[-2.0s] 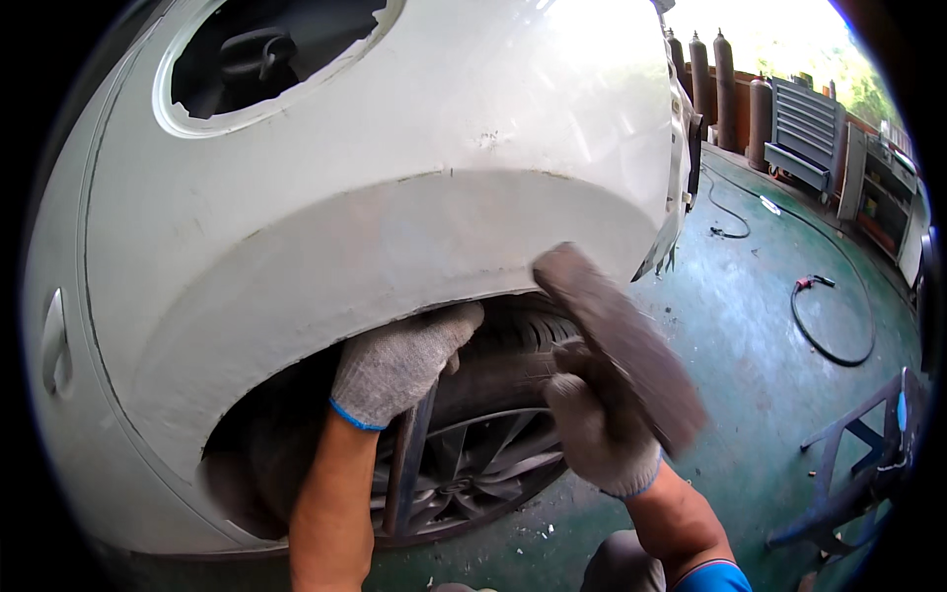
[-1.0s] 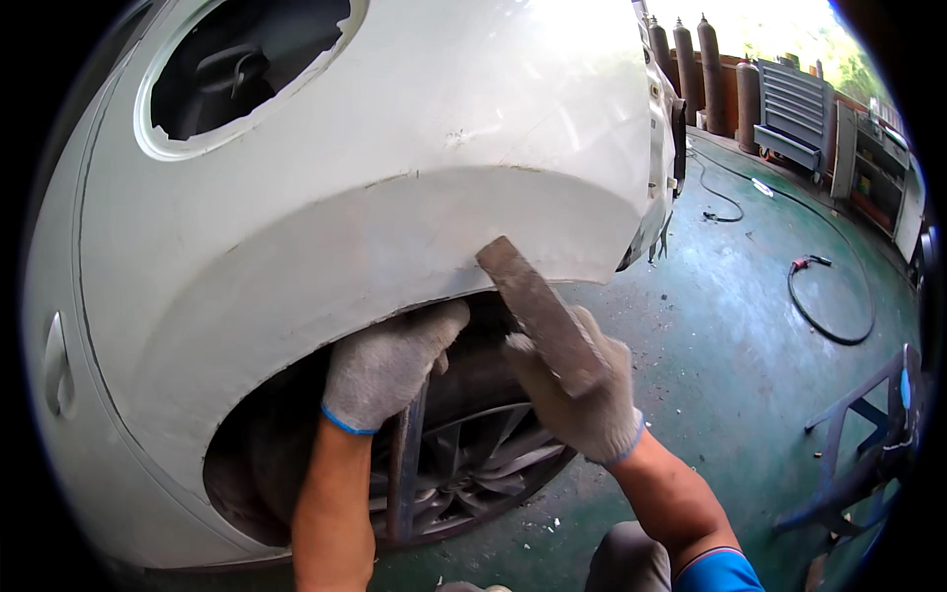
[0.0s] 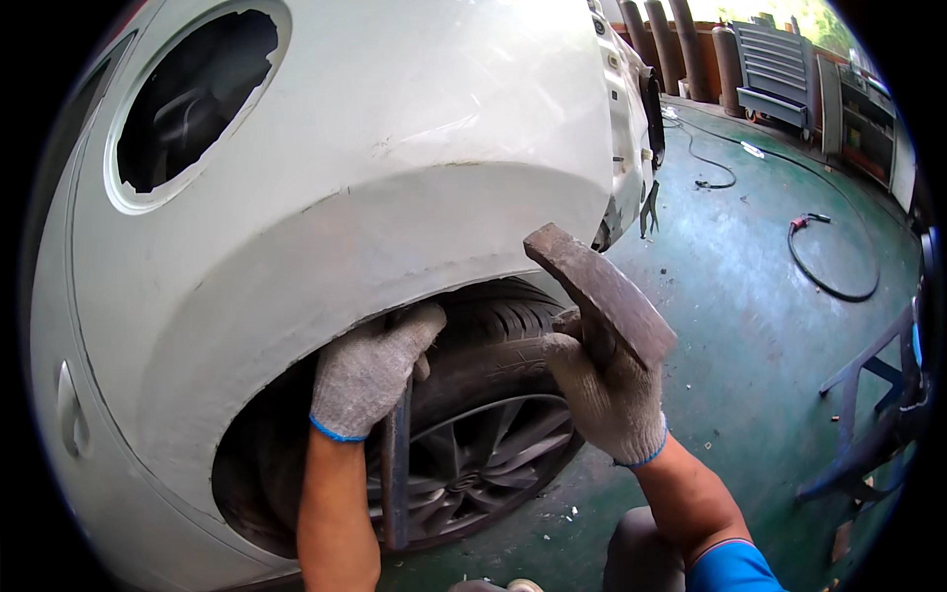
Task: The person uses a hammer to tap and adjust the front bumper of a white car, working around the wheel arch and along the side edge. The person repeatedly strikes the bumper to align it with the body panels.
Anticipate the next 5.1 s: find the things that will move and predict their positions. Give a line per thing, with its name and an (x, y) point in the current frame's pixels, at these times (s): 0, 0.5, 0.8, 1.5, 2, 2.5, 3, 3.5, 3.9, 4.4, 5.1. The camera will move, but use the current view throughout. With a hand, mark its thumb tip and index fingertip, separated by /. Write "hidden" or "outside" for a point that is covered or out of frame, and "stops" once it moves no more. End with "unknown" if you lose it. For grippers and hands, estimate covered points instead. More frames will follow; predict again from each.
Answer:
body hammer with curved chisel head: (598, 300) (551, 301) (551, 301) (620, 304) (586, 310) (644, 365) (622, 316) (590, 288) (637, 325) (619, 320) (681, 398)
hammer with long dark steel handle: (397, 444) (395, 441) (391, 440) (391, 441) (389, 443) (383, 447) (381, 444) (387, 444) (388, 445) (390, 444) (486, 437)
left hand: (438, 318)/(432, 328) (444, 315)/(433, 325) (443, 315)/(432, 324) (443, 318)/(429, 325) (440, 321)/(427, 326) (444, 319)/(427, 308) (449, 322)/(429, 307) (451, 323)/(430, 323) (449, 323)/(431, 328) (450, 322)/(435, 336) (499, 474)/(472, 443)
right hand: (550, 354)/(558, 318) (532, 343)/(550, 312) (543, 341)/(547, 293) (564, 332)/(580, 309) (555, 331)/(570, 308) (625, 390)/(626, 368) (599, 343)/(614, 315) (576, 321)/(589, 293) (584, 331)/(594, 307) (569, 330)/(586, 300) (653, 409)/(648, 370)

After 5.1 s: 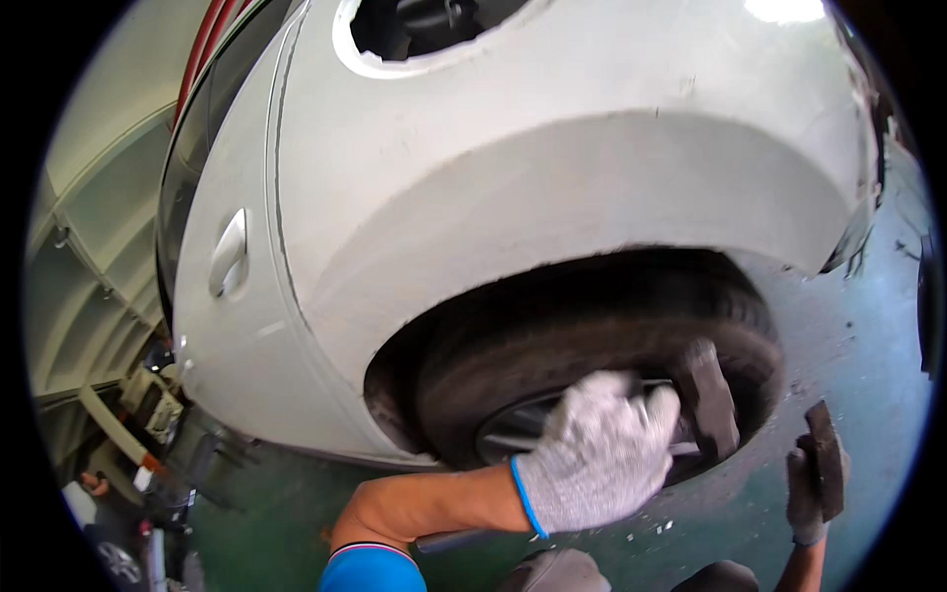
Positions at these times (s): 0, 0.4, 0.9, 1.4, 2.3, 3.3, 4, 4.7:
body hammer with curved chisel head: (823, 460) (799, 497) (785, 516) (744, 524) (649, 508) (413, 433) (412, 482) (420, 424)
hammer with long dark steel handle: (651, 414) (651, 526) (676, 565) (644, 561) stops
left hand: (655, 456)/(650, 415) (642, 537)/(645, 519) (659, 562)/(667, 554) (447, 460)/(449, 454) (370, 418)/(371, 421) (381, 385)/(400, 386) (380, 416)/(388, 395) (381, 380)/(402, 366)
right hand: (797, 458)/(813, 416) (783, 506)/(801, 472) (768, 529)/(783, 502) (743, 538)/(748, 527) (652, 528)/(659, 509) (422, 462)/(419, 421) (393, 513)/(425, 478) (377, 455)/(425, 419)

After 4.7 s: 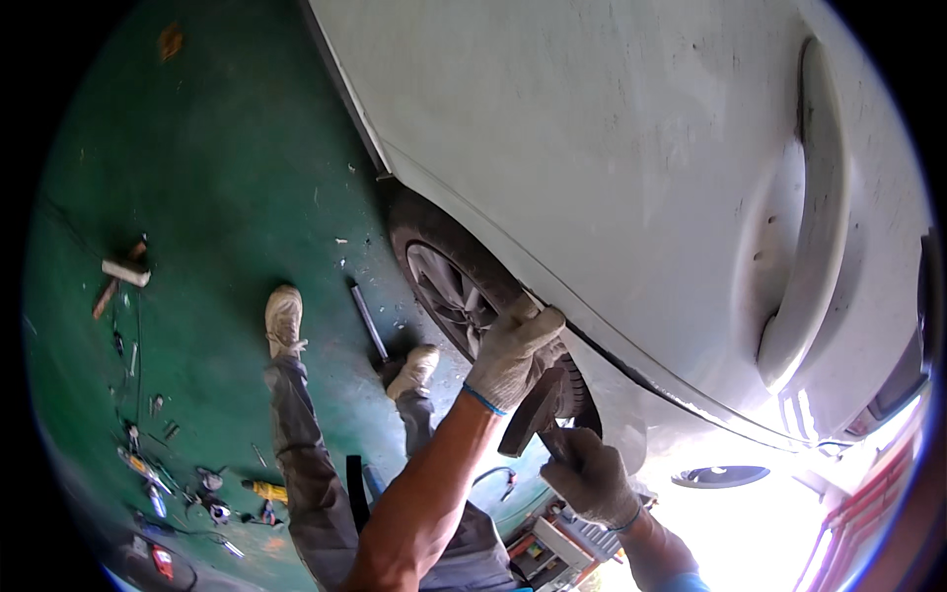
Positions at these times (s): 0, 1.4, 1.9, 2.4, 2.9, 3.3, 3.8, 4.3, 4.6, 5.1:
body hammer with curved chisel head: (546, 425) (542, 364) (549, 372) (550, 361) (563, 421) (557, 437) (602, 454) (533, 375) (544, 365) (529, 398)
left hand: (558, 308)/(567, 291) (544, 283)/(553, 298) (550, 287)/(555, 300) (547, 286)/(555, 298) (568, 318)/(573, 318) (561, 316)/(573, 299) (574, 324)/(586, 310) (582, 344)/(579, 324) (586, 334)/(584, 335) (565, 359)/(581, 330)
right hand: (543, 469)/(553, 437) (549, 430)/(558, 371) (545, 442)/(556, 380) (548, 431)/(556, 366) (562, 473)/(557, 427) (558, 483)/(553, 446) (569, 496)/(563, 460) (563, 441)/(552, 382) (568, 437)/(559, 374) (562, 454)/(560, 389)

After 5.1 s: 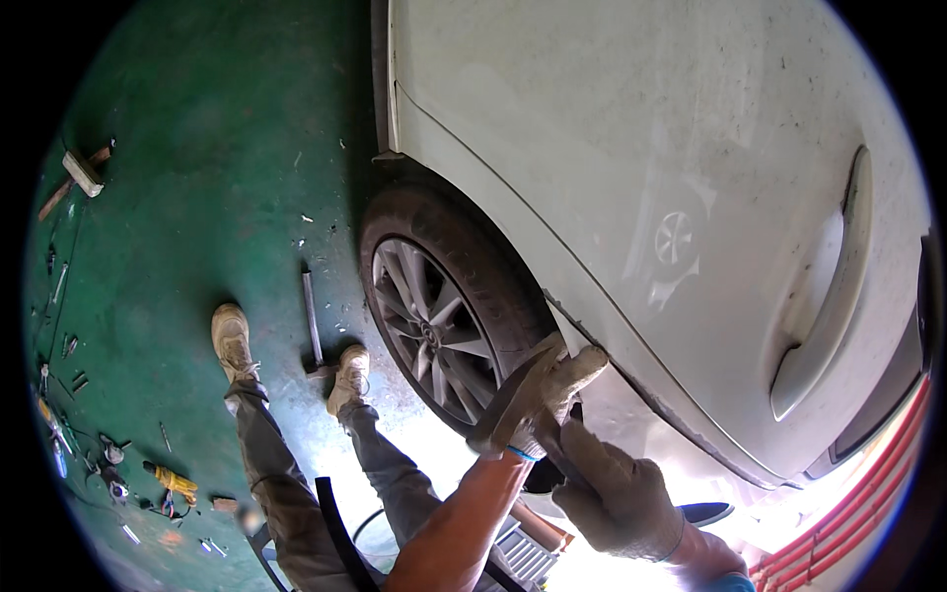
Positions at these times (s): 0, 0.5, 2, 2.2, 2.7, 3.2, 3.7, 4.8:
body hammer with curved chisel head: (536, 419) (541, 402) (537, 412) (555, 397) (550, 408) (563, 402) (569, 484) (592, 486)
left hand: (555, 385)/(569, 358) (564, 373)/(569, 352) (595, 364)/(598, 357) (588, 387)/(588, 358) (565, 380)/(579, 352) (548, 358)/(562, 336) (635, 395)/(621, 352) (609, 390)/(586, 359)
right hand: (568, 481)/(573, 411) (560, 482)/(566, 412) (551, 492)/(567, 417) (558, 476)/(580, 403) (562, 479)/(574, 404) (567, 481)/(581, 409) (567, 546)/(593, 489) (599, 539)/(625, 489)

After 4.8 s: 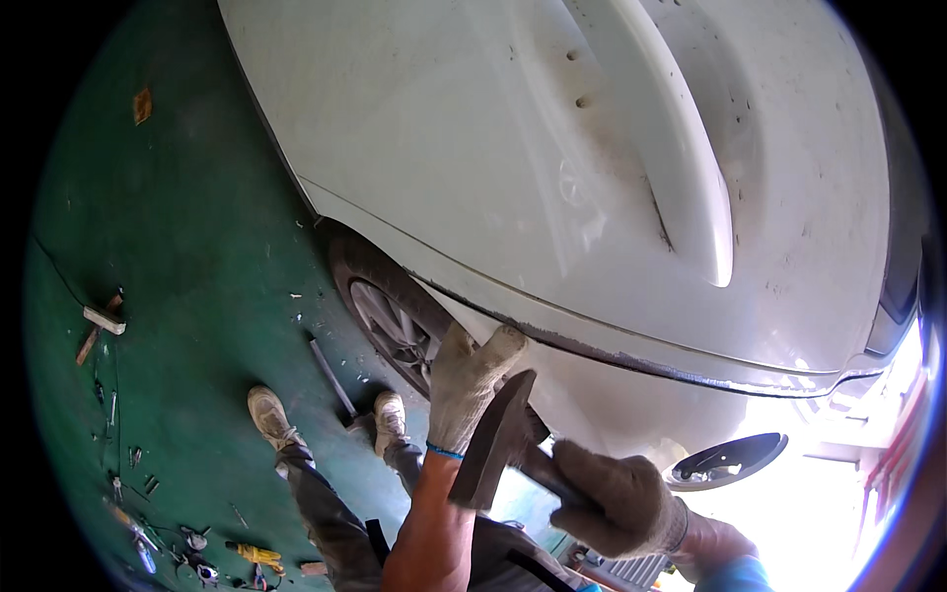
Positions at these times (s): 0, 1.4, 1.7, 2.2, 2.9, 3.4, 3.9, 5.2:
body hammer with curved chisel head: (518, 451) (543, 443) (542, 437) (549, 430) (641, 555) (697, 547) (775, 489) (858, 392)
left hand: (525, 339)/(506, 316) (523, 345)/(497, 320) (518, 346)/(500, 320) (512, 333)/(492, 301) (684, 373)/(652, 396) (738, 365)/(701, 390) (855, 398)/(873, 381) (881, 339)/(876, 318)
right hand: (557, 518)/(558, 449) (593, 500)/(592, 433) (595, 503)/(586, 434) (598, 501)/(590, 433) outside/(641, 559) outside/(677, 557) (766, 533)/(754, 501) (853, 422)/(846, 413)

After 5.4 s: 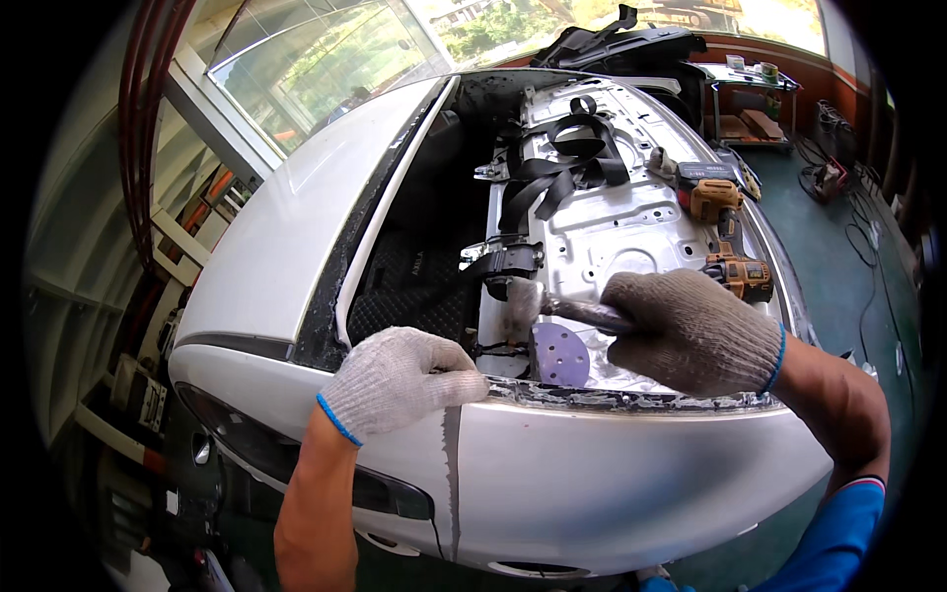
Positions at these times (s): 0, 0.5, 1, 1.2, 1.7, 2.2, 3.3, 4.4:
body hammer with curved chisel head: (562, 308) (513, 351) (522, 346) (518, 345) (524, 360) (519, 360) (577, 348) (597, 448)
left hand: (479, 386)/(462, 381) (483, 389)/(458, 388) (489, 391)/(459, 390) (494, 386)/(462, 383) (493, 388)/(459, 389) (493, 383)/(460, 386) (552, 396)/(518, 405) (588, 404)/(581, 400)
right hand: (625, 346)/(631, 323) (547, 397)/(560, 375) (546, 397)/(565, 383) (548, 396)/(565, 379) (549, 407)/(568, 398) (544, 401)/(561, 390) (586, 404)/(616, 400) (567, 516)/(592, 451)

